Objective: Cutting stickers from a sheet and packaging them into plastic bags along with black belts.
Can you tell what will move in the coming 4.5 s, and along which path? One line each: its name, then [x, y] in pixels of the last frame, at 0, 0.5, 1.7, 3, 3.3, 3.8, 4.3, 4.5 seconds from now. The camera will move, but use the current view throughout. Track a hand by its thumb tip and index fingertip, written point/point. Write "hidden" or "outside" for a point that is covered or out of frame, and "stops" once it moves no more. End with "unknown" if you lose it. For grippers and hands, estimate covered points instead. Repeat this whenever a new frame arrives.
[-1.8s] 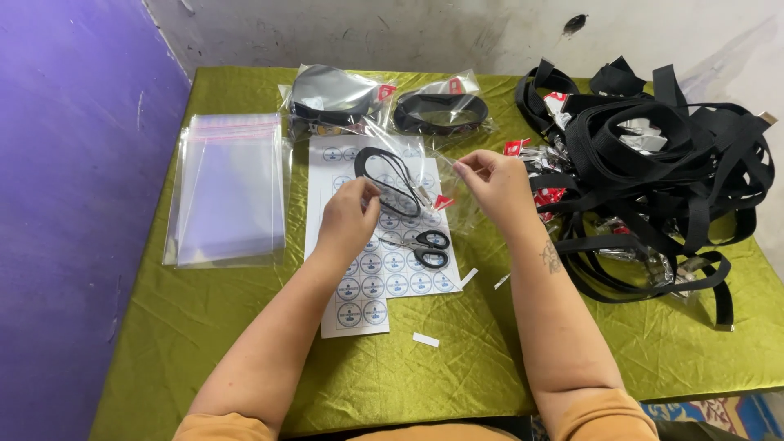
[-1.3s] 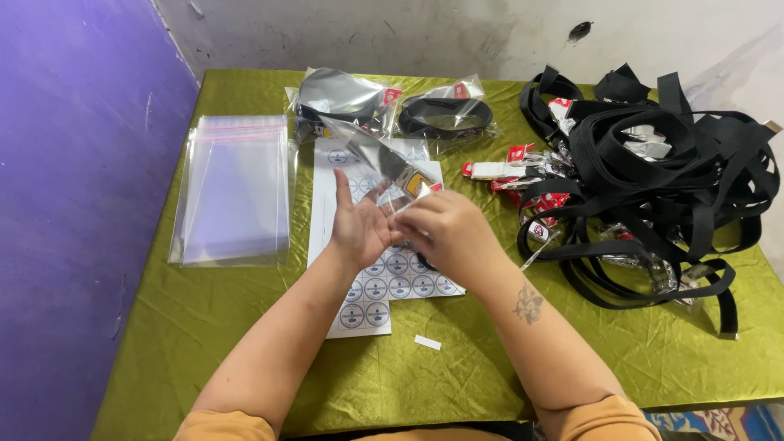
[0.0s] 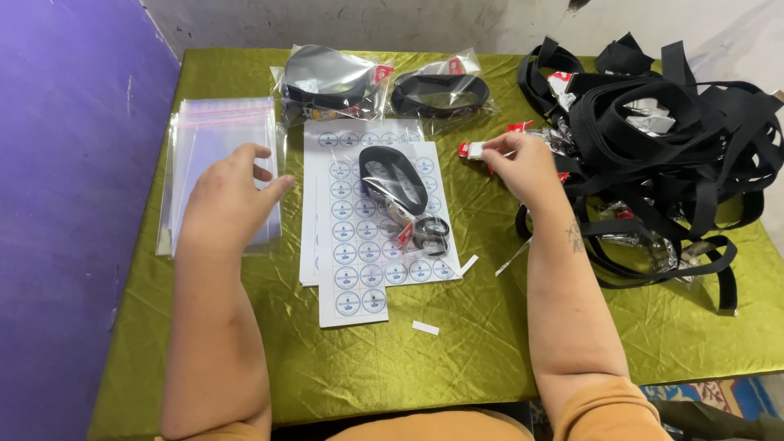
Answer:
coiled black belt in clear plastic bag: [396, 190] [403, 191] [480, 199] stops
black-handled scissors: [423, 234] [423, 234] [427, 244] [486, 168] [556, 155] [395, 261] [395, 236] [397, 239]
sheet of round blue stickers: [382, 228] [385, 227] [380, 219] [276, 115] [298, 181] [286, 193] [298, 201] [295, 202]
left hand: [290, 185]/[268, 160] [353, 222]/[319, 208] [345, 219]/[319, 206] [348, 247]/[336, 223] [366, 204]/[317, 164] [352, 216]/[367, 218] [354, 219]/[346, 195] [352, 219]/[342, 191]
right hand: [478, 159]/[475, 152] [428, 189]/[429, 174] [441, 255]/[441, 242] [442, 179]/[462, 155] [499, 163]/[505, 153] [406, 294]/[390, 279] [412, 277]/[397, 266] [411, 280]/[400, 267]

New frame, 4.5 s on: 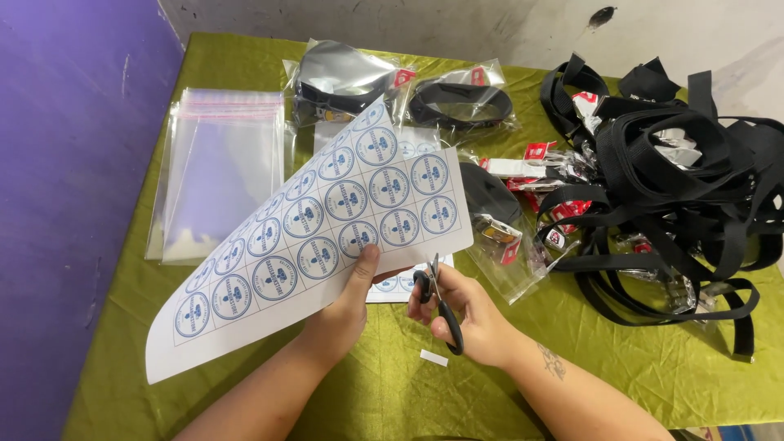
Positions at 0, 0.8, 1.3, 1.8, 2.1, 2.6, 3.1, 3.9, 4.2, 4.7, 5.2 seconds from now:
sheet of round blue stickers: [306, 220] [303, 224] [299, 226] [297, 227] [297, 227] [300, 229] [308, 228] [316, 232] [320, 232] [321, 235] [326, 239]
left hand: [371, 248]/[358, 210] [376, 253]/[372, 217] [373, 254]/[403, 251] [374, 251]/[404, 247] [374, 252]/[399, 240] [373, 251]/[392, 232] [322, 248]/[336, 236] [327, 265]/[341, 249] [328, 269]/[342, 252] [390, 263]/[404, 235] [397, 271]/[404, 236]
right hand: [433, 322]/[416, 298] [432, 324]/[422, 305] [421, 319]/[426, 311] [419, 316]/[430, 311] [419, 315]/[430, 311] [421, 317]/[432, 311] [421, 314]/[431, 308] stops

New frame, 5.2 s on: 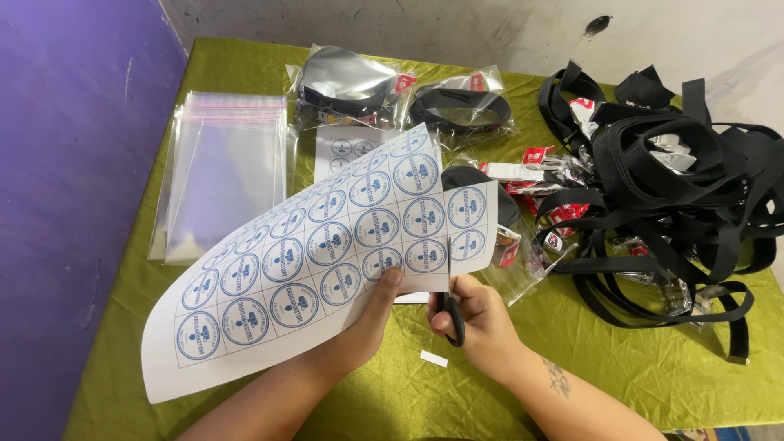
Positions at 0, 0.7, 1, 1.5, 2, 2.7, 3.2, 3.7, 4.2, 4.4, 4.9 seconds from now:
black-handled scissors: [448, 292] [449, 290] [450, 288] [452, 288] [455, 287] [459, 287] [461, 285] [464, 285] stops
sheet of round blue stickers: [328, 243] [329, 244] [333, 245] [336, 249] [338, 250] [342, 252] [346, 254] [348, 255] stops
left hand: [398, 274]/[405, 240] [400, 277]/[398, 237] [402, 279]/[394, 236] [404, 282]/[388, 238] [406, 284]/[397, 240] [409, 283]/[399, 241] [411, 285]/[410, 246] [413, 287]/[406, 246] [416, 291]/[407, 247] [415, 289]/[402, 249] [417, 290]/[409, 250]
right hand: [439, 318]/[433, 308] [437, 314]/[436, 310] [440, 313]/[438, 307] [445, 314]/[443, 306] [447, 315]/[446, 308] [451, 315]/[447, 305] [452, 314]/[446, 302] [455, 313]/[446, 300] [455, 310]/[452, 299] [453, 306]/[451, 299] [451, 302]/[452, 297]

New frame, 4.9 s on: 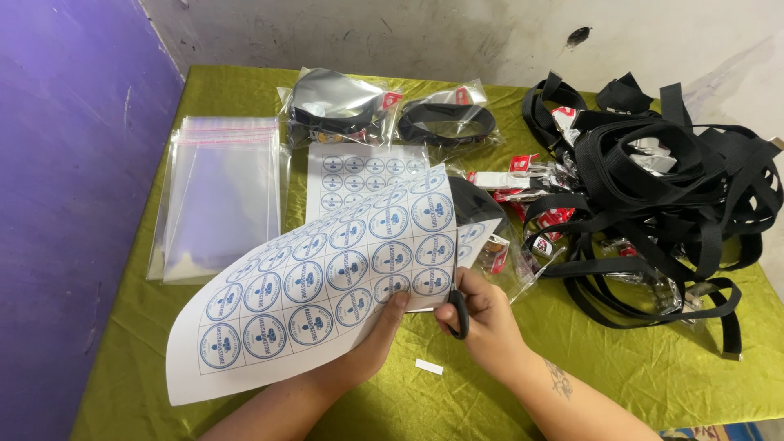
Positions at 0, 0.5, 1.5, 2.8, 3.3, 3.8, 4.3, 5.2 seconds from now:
black-handled scissors: [454, 285] [503, 222] [501, 228] [476, 232] [548, 211] [580, 197] [505, 213] [495, 216]
sheet of round blue stickers: [345, 268] [309, 250] [383, 220] [358, 220] [453, 280] [380, 222] [358, 240] [358, 240]
small paper strip with two stickers: hidden [430, 299] [430, 299] [430, 299] [426, 298] [356, 237] [335, 237] [309, 195]
left hand: [407, 297]/[400, 259] [383, 260]/[380, 222] [417, 298]/[408, 251] [418, 298]/[413, 298] [414, 286]/[409, 288] [319, 223]/[321, 221] [305, 224]/[304, 225] [262, 211]/[262, 211]
right hand: [440, 307]/[443, 303] [491, 227]/[473, 231] [469, 228]/[486, 224] [447, 240]/[467, 230] [498, 242]/[514, 220] [537, 204]/[545, 198] [473, 226]/[487, 217] [464, 230]/[470, 217]

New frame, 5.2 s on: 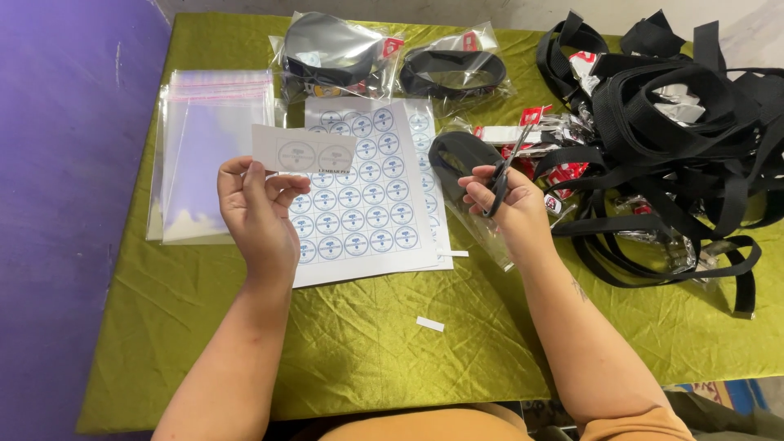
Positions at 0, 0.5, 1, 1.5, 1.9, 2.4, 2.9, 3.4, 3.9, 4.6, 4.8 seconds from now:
black-handled scissors: [503, 172] [479, 178] [439, 235] [386, 320] stops
sheet of round blue stickers: [361, 196] [361, 196] [361, 196] [361, 196] [356, 204] [394, 185] [561, 69] [529, 126] [549, 202] [632, 240] [637, 242]
stack of round blue sticker sheets: [426, 187] [426, 187] [426, 187] [426, 187] [426, 187] [426, 187] [426, 187] [374, 187] [376, 186] [252, 210] [214, 187]
small paper strip with two stickers: [305, 151] [323, 156] [287, 156] [269, 173] [280, 214] [243, 232] [212, 238] stops
left hand: [257, 168]/[256, 168] [268, 170]/[271, 171] [245, 162]/[248, 163] [244, 162]/[253, 172] [259, 175]/[265, 180] [249, 189]/[239, 180] [354, 229]/[298, 207] [353, 228]/[301, 200] [350, 246]/[329, 239] [189, 219]/[207, 190] [113, 109]/[184, 22]
right hand: [470, 187]/[477, 173] [454, 188]/[459, 180] [450, 264]/[446, 236] [411, 339]/[404, 300] [417, 279]/[401, 240] [483, 195]/[482, 188] [674, 151]/[666, 151] [664, 151]/[657, 146] [655, 152]/[670, 144] [704, 156]/[728, 148] [699, 149]/[724, 141]

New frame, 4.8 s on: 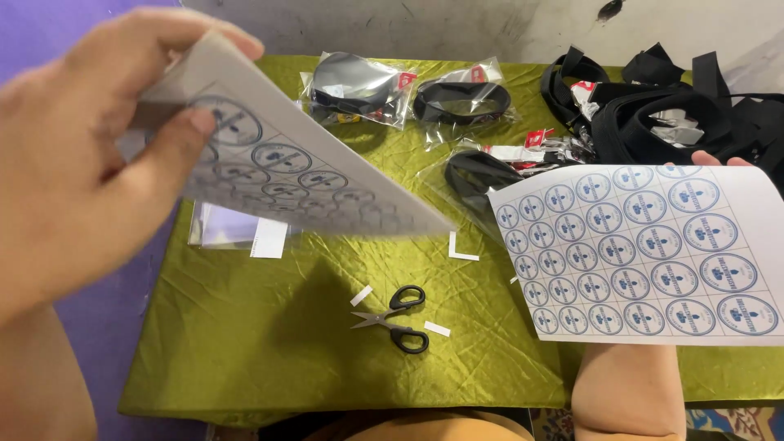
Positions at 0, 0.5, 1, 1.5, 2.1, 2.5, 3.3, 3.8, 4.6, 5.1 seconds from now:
sheet of round blue stickers: [631, 250] [619, 246] [575, 242] [433, 192] [356, 226] [363, 222] [369, 220] [369, 200] stops
stack of round blue sticker sheets: [276, 165] [372, 220] [371, 229] [371, 229] [371, 229] [371, 229] [376, 298] [379, 280] stops
small paper strip with two stickers: [270, 238] [270, 238] [270, 238] [270, 238] [270, 238] [270, 238] [270, 238] [270, 238] [263, 219] [254, 212]
left hand: [199, 125]/[252, 65] [390, 142]/[415, 115] [357, 183]/[363, 187] [306, 189]/[337, 219] [313, 213]/[297, 188] [318, 209]/[307, 185] [315, 239]/[303, 237] [269, 226]/[254, 224] [287, 242]/[262, 234] [267, 228]/[261, 224]
right hand: [687, 166]/[708, 158] [701, 158]/[719, 150] [646, 156]/[652, 148] [516, 92]/[511, 82] [431, 277]/[419, 275] [427, 286]/[422, 283] [433, 300]/[423, 288] [436, 274]/[428, 273] [420, 314]/[425, 304] [421, 310]/[413, 303]

